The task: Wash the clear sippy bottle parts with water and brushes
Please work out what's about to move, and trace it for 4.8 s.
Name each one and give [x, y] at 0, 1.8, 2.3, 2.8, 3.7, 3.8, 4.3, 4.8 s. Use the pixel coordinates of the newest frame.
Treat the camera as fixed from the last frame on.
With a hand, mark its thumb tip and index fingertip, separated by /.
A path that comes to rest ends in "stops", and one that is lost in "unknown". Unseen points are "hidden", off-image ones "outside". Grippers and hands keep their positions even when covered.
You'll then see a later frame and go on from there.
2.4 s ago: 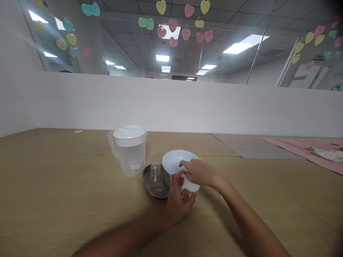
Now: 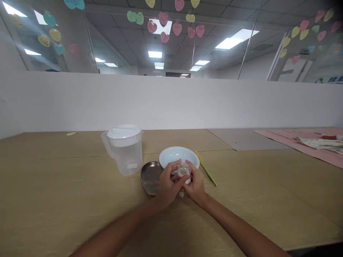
clear dome bottle cap: [183, 171] [183, 171] [188, 171] [200, 172] [186, 163] [186, 163] hidden hidden
left hand: [187, 176]/[181, 163] [183, 180]/[179, 163] [191, 192]/[183, 167] unknown
right hand: [179, 179]/[186, 162] [180, 181]/[183, 162] [182, 175]/[187, 164] [190, 176]/[197, 162] [190, 165]/[183, 161] [191, 162]/[185, 165] [182, 182]/[182, 173] [189, 176]/[190, 163]

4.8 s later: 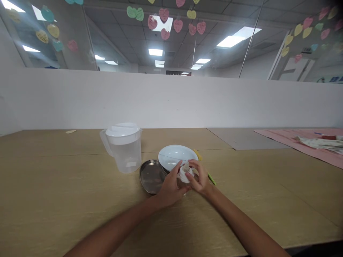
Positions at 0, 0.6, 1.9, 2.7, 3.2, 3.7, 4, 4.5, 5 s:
white screw collar ring: [185, 173] [188, 174] [192, 161] [207, 149] [209, 147] [192, 157] [198, 151] [199, 152] hidden
clear silicone nipple: [186, 168] [189, 168] [193, 160] [208, 150] [205, 147] [196, 154] [203, 150] [203, 149] hidden
left hand: [190, 188]/[183, 163] [191, 189]/[186, 165] [190, 187]/[181, 170] [190, 188]/[183, 172] stops
right hand: [188, 174]/[189, 161] [194, 169]/[193, 154] [187, 166]/[190, 156] [202, 151]/[208, 144] [212, 146]/[208, 145] [193, 155]/[190, 158] [198, 152]/[196, 150] [199, 152]/[198, 149] unknown

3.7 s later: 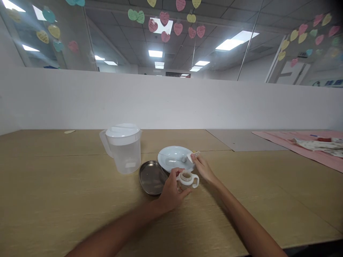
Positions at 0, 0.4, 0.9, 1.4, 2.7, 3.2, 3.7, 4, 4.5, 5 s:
white screw collar ring: [191, 158] [197, 152] [198, 153] hidden [202, 155] [201, 155] [199, 157] [200, 160] [200, 164] [201, 163]
clear silicone nipple: [196, 155] [202, 152] [202, 151] hidden [205, 154] [204, 154] [202, 156] [204, 157] [205, 160] [206, 159]
right hand: [193, 156]/[190, 159] [197, 153]/[196, 151] [199, 153]/[197, 150] unknown

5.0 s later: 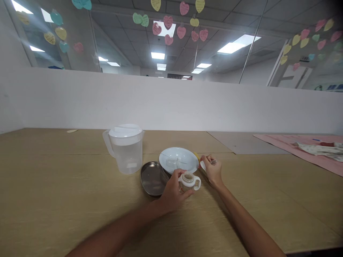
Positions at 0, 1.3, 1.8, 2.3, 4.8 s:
clear sippy bottle with white handles: [188, 182] [188, 182] [188, 182] [188, 182] [181, 184]
white screw collar ring: [203, 165] [202, 167] [201, 168] hidden [183, 164]
right hand: [202, 156]/[207, 164] [204, 154]/[210, 159] [202, 157]/[203, 156] unknown

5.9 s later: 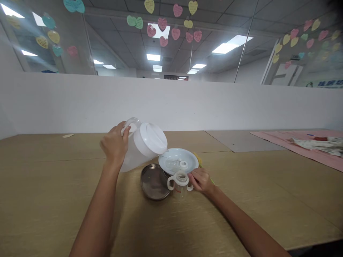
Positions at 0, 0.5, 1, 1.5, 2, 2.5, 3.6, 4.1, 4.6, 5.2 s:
translucent pitcher with white lid: [140, 146] [136, 148] [135, 149] [132, 152] [134, 152] [137, 152] [154, 155] [156, 155] stops
left hand: [129, 128]/[123, 123] [132, 128]/[127, 123] [133, 129]/[129, 124] [133, 131]/[128, 127] [135, 131]/[129, 128] [135, 131]/[129, 129] [149, 131]/[146, 124] [152, 132]/[153, 124] stops

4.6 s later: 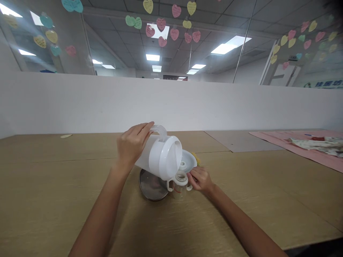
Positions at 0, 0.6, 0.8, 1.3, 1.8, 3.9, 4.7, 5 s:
clear silicone nipple: hidden hidden hidden hidden hidden [176, 165] [173, 149] [174, 146]
translucent pitcher with white lid: [156, 155] [156, 155] [156, 155] [152, 154] [128, 145] [121, 153] stops
yellow sponge brush with green handle: [199, 162] [199, 162] [199, 162] [199, 162] [199, 162] [199, 163] [197, 149] [193, 166]
left hand: [150, 132]/[153, 124] [150, 132]/[152, 123] [150, 131]/[152, 122] [144, 130]/[146, 121] [109, 130]/[100, 122] [181, 169]/[179, 172] [178, 155]/[176, 149] [178, 149]/[177, 146]
right hand: [189, 175]/[193, 181] [189, 175]/[193, 181] [189, 175]/[193, 181] [188, 175]/[193, 181] [189, 175]/[193, 181] [199, 162]/[200, 168] [199, 163]/[197, 153] [198, 168]/[191, 161]

